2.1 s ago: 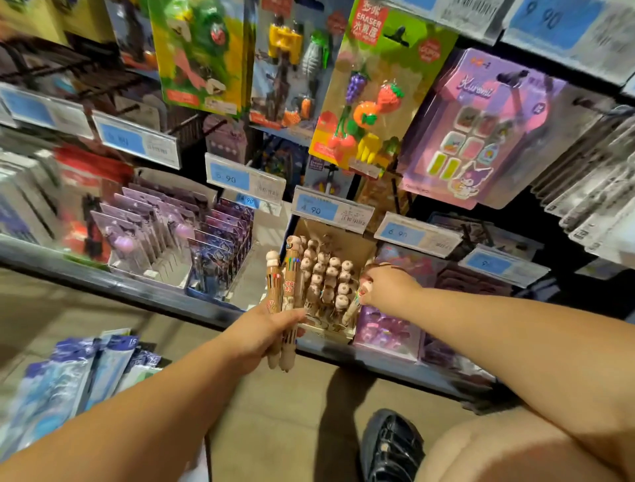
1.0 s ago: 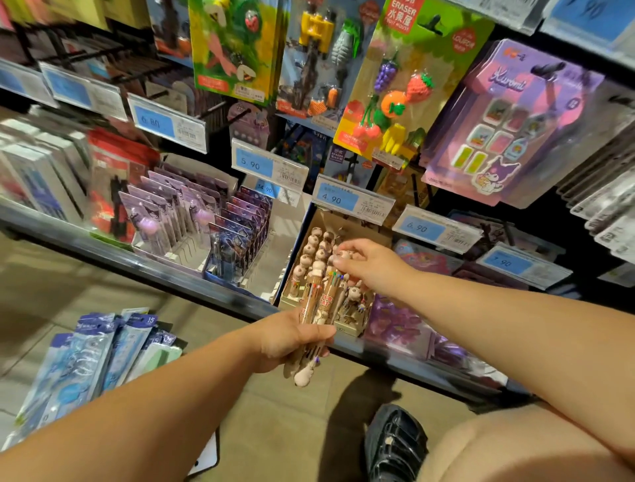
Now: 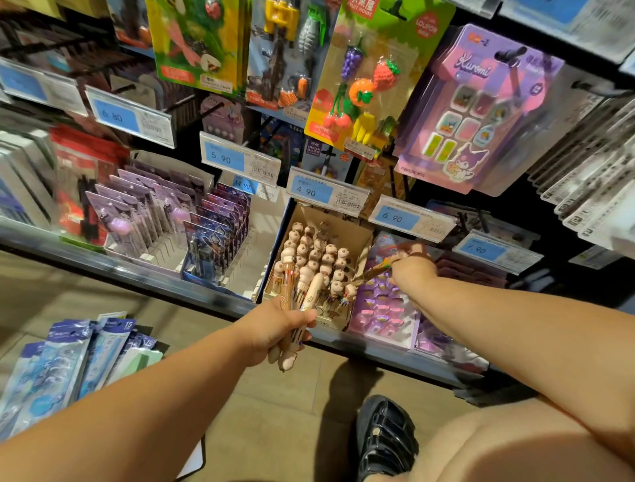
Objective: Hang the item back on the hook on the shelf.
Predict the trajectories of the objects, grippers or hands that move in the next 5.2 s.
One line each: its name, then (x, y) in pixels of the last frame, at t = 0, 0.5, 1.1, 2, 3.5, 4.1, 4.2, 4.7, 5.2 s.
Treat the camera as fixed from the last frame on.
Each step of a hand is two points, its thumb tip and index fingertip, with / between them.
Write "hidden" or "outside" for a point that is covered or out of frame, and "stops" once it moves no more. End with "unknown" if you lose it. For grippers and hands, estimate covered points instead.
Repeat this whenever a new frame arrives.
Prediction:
brown multicolor character pen: (377, 268) (356, 275) (347, 283) hidden hidden hidden hidden hidden hidden
cream character pen: (303, 318) (301, 309) (306, 309) (331, 334) (311, 302) (370, 266) (373, 269) (355, 270) (348, 266)
cream multicolor character pen: hidden hidden hidden hidden (266, 272) (296, 274) (298, 274) (284, 271) (277, 269)
brown multicolor character pen: (288, 295) (285, 282) (288, 286) (317, 294) (251, 269) (280, 271) (281, 272) (268, 267) (261, 265)
left hand: (316, 313)/(309, 314) (314, 304)/(308, 307) (320, 303)/(310, 302) (351, 320)/(340, 326) (280, 286)/(276, 293) (307, 284)/(305, 286) (310, 284)/(307, 284) (297, 281)/(297, 286) (289, 279)/(289, 283)
right hand: (399, 259)/(394, 262) (357, 266)/(360, 257) (352, 281)/(352, 274) (335, 287)/(336, 267) (329, 315)/(324, 308) (402, 261)/(399, 270) (400, 263)/(397, 270) (367, 260)/(364, 258) (356, 264)/(356, 270)

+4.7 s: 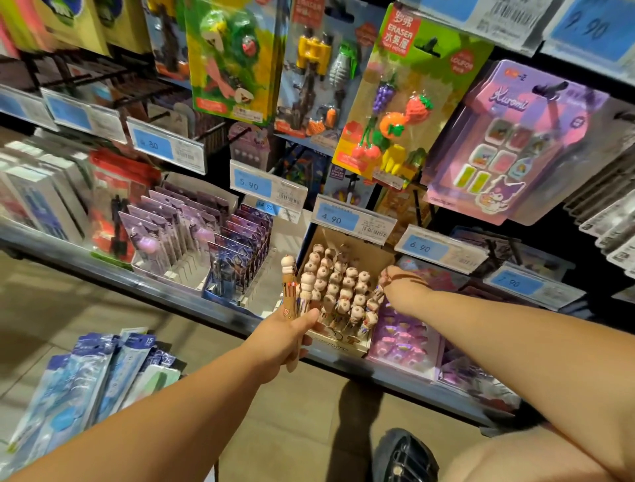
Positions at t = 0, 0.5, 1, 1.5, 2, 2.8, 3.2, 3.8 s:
cream multicolor character pen: (305, 296) (298, 293) (313, 298) (324, 306) (352, 313) (395, 272) (386, 276) (373, 282)
brown multicolor character pen: (290, 291) (282, 289) (297, 294) (307, 306) (336, 307) (323, 301) (319, 297) (307, 291)
left hand: (318, 306)/(318, 311) (310, 305)/(310, 308) (322, 311)/(322, 311) (333, 318)/(330, 319) (361, 326)/(358, 331) (346, 315)/(344, 315) (339, 312)/(334, 316) (328, 307)/(321, 311)
right hand: (390, 286)/(386, 283) (377, 289)/(378, 295) (383, 300)/(382, 297) (390, 315)/(377, 292) (359, 298)/(353, 291) (430, 273)/(430, 266) unknown

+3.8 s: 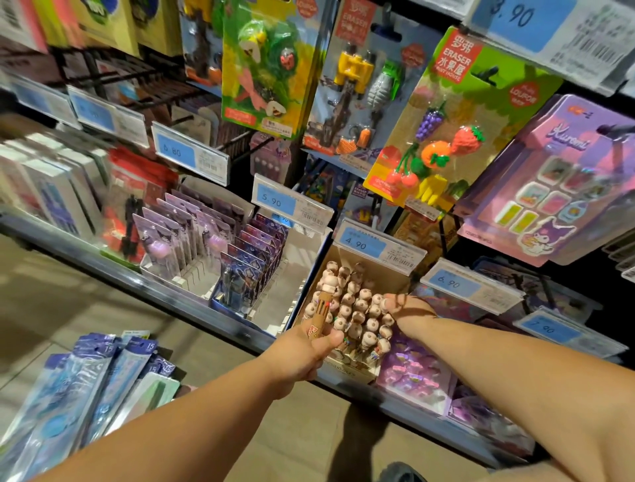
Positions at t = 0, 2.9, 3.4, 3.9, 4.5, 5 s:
blue-green correction tape pack: hidden hidden hidden hidden outside (146, 466)
lilac-pink correction tape pack: hidden hidden hidden hidden (183, 461) (184, 476)
left hand: (341, 333)/(333, 336) (353, 350)/(355, 310) (353, 351)/(355, 311) (344, 351)/(351, 310) (177, 410)/(183, 374) (118, 452)/(134, 401)

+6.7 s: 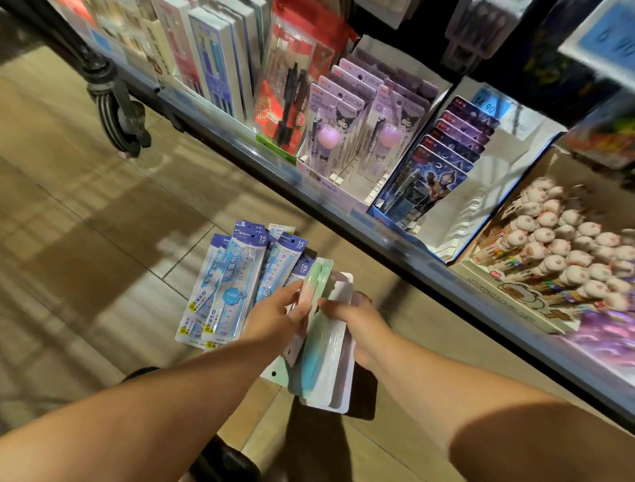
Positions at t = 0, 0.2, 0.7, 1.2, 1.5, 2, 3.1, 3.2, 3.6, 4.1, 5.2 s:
blue-green correction tape pack: (321, 350) (345, 337) (519, 344) hidden hidden hidden hidden hidden hidden hidden hidden
lilac-pink correction tape pack: (344, 373) (370, 360) (530, 387) hidden hidden hidden hidden hidden hidden hidden hidden
pink-green correction tape packs: (309, 303) (326, 292) (426, 247) outside outside outside outside outside outside outside outside
left hand: (307, 302)/(314, 282) (331, 282)/(334, 268) (457, 221)/(425, 249) outside outside outside outside outside unknown
right hand: (313, 306)/(324, 292) (335, 292)/(348, 276) (479, 252)/(472, 228) outside outside outside unknown

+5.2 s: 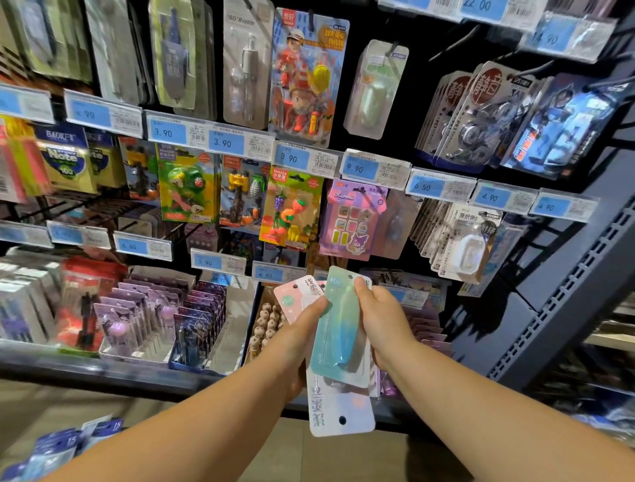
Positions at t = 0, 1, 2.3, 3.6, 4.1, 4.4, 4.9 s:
blue-green correction tape pack: (342, 328) (378, 284) (411, 238) (403, 229) stops
lilac-pink correction tape pack: (339, 398) (337, 354) (349, 326) (337, 302) (334, 287) (336, 277) (354, 274)
pink-green correction tape packs: (301, 308) (301, 296) (309, 272) (292, 286) (286, 288) (292, 291) (307, 296)
left hand: (329, 298)/(342, 310) (337, 292)/(331, 289) (348, 268)/(339, 264) (312, 264)/(309, 271) (300, 257)/(289, 271) (304, 260)/(293, 267) (309, 272)/(309, 278)
right hand: (354, 274)/(346, 295) (382, 276)/(382, 260) (416, 241)/(429, 235) (349, 296)/(334, 274) (351, 311)/(355, 297) (367, 281)/(361, 279) (385, 270)/(385, 271)

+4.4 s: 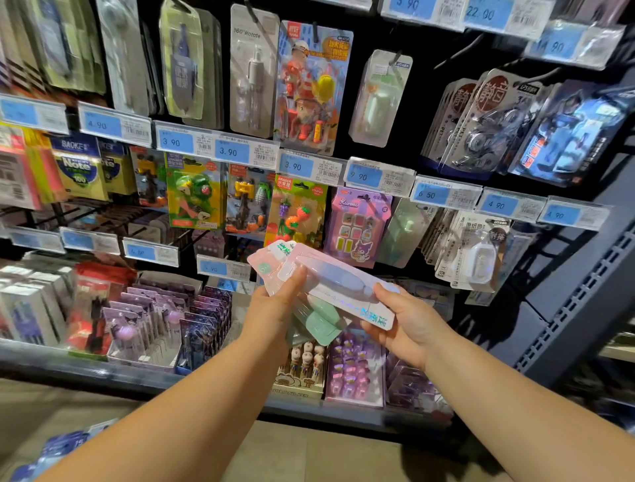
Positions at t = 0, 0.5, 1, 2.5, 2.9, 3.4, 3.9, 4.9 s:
lilac-pink correction tape pack: (339, 285) (358, 282) (340, 288) (385, 326) (377, 342) (376, 319) (425, 269) (416, 253)
pink-green correction tape packs: (295, 298) (310, 303) (320, 318) (333, 317) (333, 320) (329, 305) (336, 295) (335, 289)
left hand: (307, 268)/(297, 275) (312, 280)/(313, 286) (345, 311)/(332, 291) (361, 342)/(338, 304) (363, 340)/(337, 305) (359, 318)/(333, 289) (363, 309)/(337, 279) (361, 303)/(337, 275)
right hand: (370, 289)/(364, 288) (389, 278)/(389, 279) (372, 288)/(368, 287) (394, 273)/(400, 279) (371, 287)/(378, 286) (367, 287)/(366, 281) (420, 270)/(432, 252) (411, 251)/(434, 234)

